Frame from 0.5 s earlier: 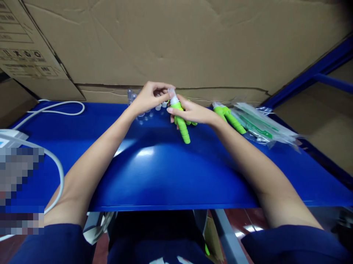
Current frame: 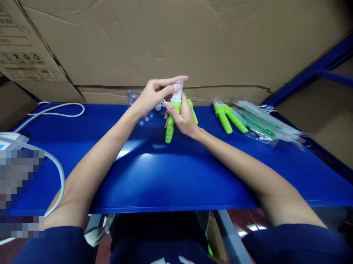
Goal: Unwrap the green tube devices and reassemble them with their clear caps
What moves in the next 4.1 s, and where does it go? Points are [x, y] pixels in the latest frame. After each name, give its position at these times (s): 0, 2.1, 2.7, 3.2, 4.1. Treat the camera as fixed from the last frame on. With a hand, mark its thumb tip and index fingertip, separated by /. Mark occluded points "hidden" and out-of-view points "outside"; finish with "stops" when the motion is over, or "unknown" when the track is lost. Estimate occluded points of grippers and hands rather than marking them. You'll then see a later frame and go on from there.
green tube device: [172, 120] [214, 122] [214, 121] [215, 122] [213, 119]
clear cap with white base: [178, 91] [203, 105] stops
left hand: [178, 87]/[184, 83] [170, 100]/[175, 99] [171, 101]/[178, 100] [170, 101]/[178, 99] [167, 100]/[171, 100]
right hand: [165, 103]/[165, 97] [202, 111]/[208, 109] [204, 109]/[210, 106] [203, 107]/[210, 105] [180, 106]/[179, 103]

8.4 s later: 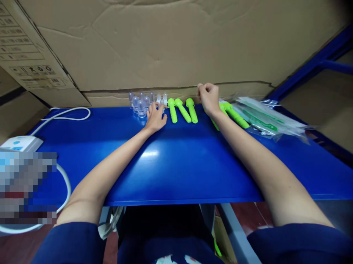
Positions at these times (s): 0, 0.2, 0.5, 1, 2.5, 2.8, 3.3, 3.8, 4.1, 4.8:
green tube device: [192, 111] [192, 111] [192, 111] [191, 111] [172, 126] stops
left hand: [164, 116]/[167, 109] [164, 115]/[167, 109] [165, 113]/[169, 111] [164, 114]/[168, 111] [161, 99]/[157, 93] [160, 99]/[157, 94] [162, 100]/[157, 96] [163, 103]/[159, 95] [165, 105]/[162, 96] [165, 103]/[163, 93]
right hand: [197, 80]/[198, 92] [192, 97]/[191, 98] [188, 106]/[190, 99] [186, 108]/[188, 100] [162, 119]/[167, 109] [163, 119]/[169, 107] [163, 120]/[169, 107] [163, 120]/[169, 107] [163, 119]/[169, 107] [165, 117]/[165, 104]

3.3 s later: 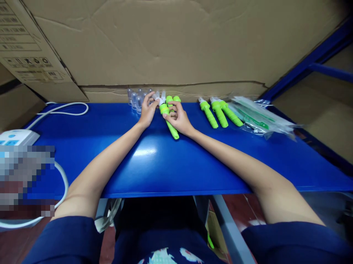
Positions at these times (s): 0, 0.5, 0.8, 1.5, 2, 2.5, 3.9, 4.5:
green tube device: [169, 122] [169, 122] [170, 121] [170, 120] [170, 118] [171, 119] [189, 113] [194, 115]
clear cap with white base: [160, 100] [160, 100] [161, 99] [163, 99] [167, 96] [169, 99] [187, 93] [189, 99]
left hand: [160, 97]/[156, 92] [161, 99]/[157, 92] [163, 101]/[160, 93] [163, 100]/[161, 90] [169, 104]/[166, 97] [169, 104]/[166, 103] [166, 101]/[168, 104] [164, 102]/[168, 105]
right hand: [161, 116]/[167, 104] [161, 116]/[167, 104] [161, 115]/[167, 104] [163, 113]/[163, 100] [166, 110]/[167, 97] [166, 109]/[166, 97] [184, 103]/[186, 95] [190, 106]/[188, 101]

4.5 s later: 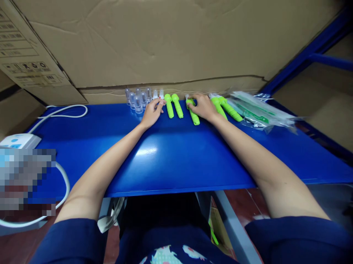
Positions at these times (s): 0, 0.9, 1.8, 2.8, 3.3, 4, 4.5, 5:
green tube device: [178, 106] [178, 106] [178, 106] [179, 107] [179, 108] [168, 110] stops
clear cap with white base: [187, 97] [193, 97] stops
clear cap with white base: [156, 94] [156, 94] [156, 94] [156, 101] [156, 98] [152, 96] [154, 97] [157, 97]
left hand: [162, 101]/[166, 104] [163, 104]/[166, 104] [162, 103]/[156, 95] [164, 110]/[161, 104] [160, 99]/[158, 99] [149, 94]/[147, 88] [152, 94]/[151, 89] [158, 97]/[157, 90]
right hand: [188, 104]/[186, 99] [194, 104]/[193, 99] [173, 111]/[172, 103] [178, 104]/[174, 104] [178, 111]/[181, 100] [166, 115]/[165, 102] stops

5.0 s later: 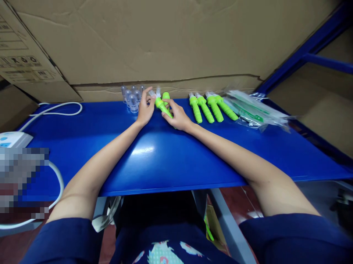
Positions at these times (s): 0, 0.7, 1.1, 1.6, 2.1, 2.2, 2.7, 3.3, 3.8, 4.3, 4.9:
green tube device: [164, 109] [166, 111] [166, 112] [167, 111] [184, 100] [184, 101] [187, 115] [186, 112] [186, 108] stops
green tube device: [166, 97] [166, 97] [166, 97] [166, 97] [166, 97] [166, 97] [166, 97] [166, 97] [166, 97] [158, 105] [160, 110]
clear cap with white base: [153, 95] [156, 94] [157, 94] [158, 95] [184, 80] [185, 83] [181, 99] [182, 96] stops
clear cap with white base: [158, 92] [158, 92] [158, 92] [158, 92] [158, 92] [158, 92] [158, 92] [158, 92] [158, 92] [158, 92] [151, 95]
left hand: [154, 95]/[154, 88] [157, 94]/[153, 87] [156, 94]/[156, 89] [151, 91]/[156, 89] [145, 90]/[152, 88] [146, 90]/[153, 88] [147, 92]/[156, 92] [148, 92]/[158, 96] [148, 94]/[157, 97] [149, 95]/[155, 97] [151, 95]/[150, 93]
right hand: [162, 114]/[161, 101] [162, 112]/[161, 97] [161, 116]/[158, 96] [164, 118]/[158, 95] [176, 102]/[181, 81] [177, 104]/[182, 85] [179, 109]/[179, 100] [183, 107]/[181, 96] [175, 96]/[176, 94] [160, 103]/[162, 95] [158, 107]/[154, 96]

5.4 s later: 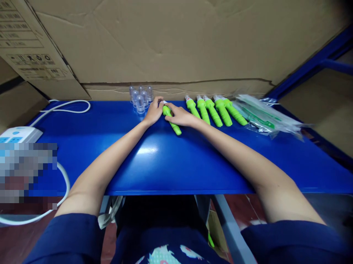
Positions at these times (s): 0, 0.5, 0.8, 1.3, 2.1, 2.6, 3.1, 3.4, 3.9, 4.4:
green tube device: [172, 120] [179, 112] [177, 114] [173, 120] [173, 120] [173, 120] [175, 118] stops
clear cap with white base: [164, 103] [168, 109] [166, 108] [156, 94] [159, 97] [162, 99] [166, 97] stops
left hand: [161, 102]/[165, 98] [166, 113]/[171, 105] [167, 109]/[167, 107] [157, 92]/[154, 85] [161, 95]/[159, 90] [160, 93]/[164, 92] [157, 93]/[158, 87] [158, 98]/[159, 92] [154, 101]/[155, 90] [147, 100]/[142, 89]
right hand: [167, 118]/[164, 105] [175, 106]/[174, 93] [172, 108]/[173, 93] [163, 114]/[165, 104] [163, 113]/[168, 104] [163, 112]/[169, 102] [165, 109]/[168, 101] stops

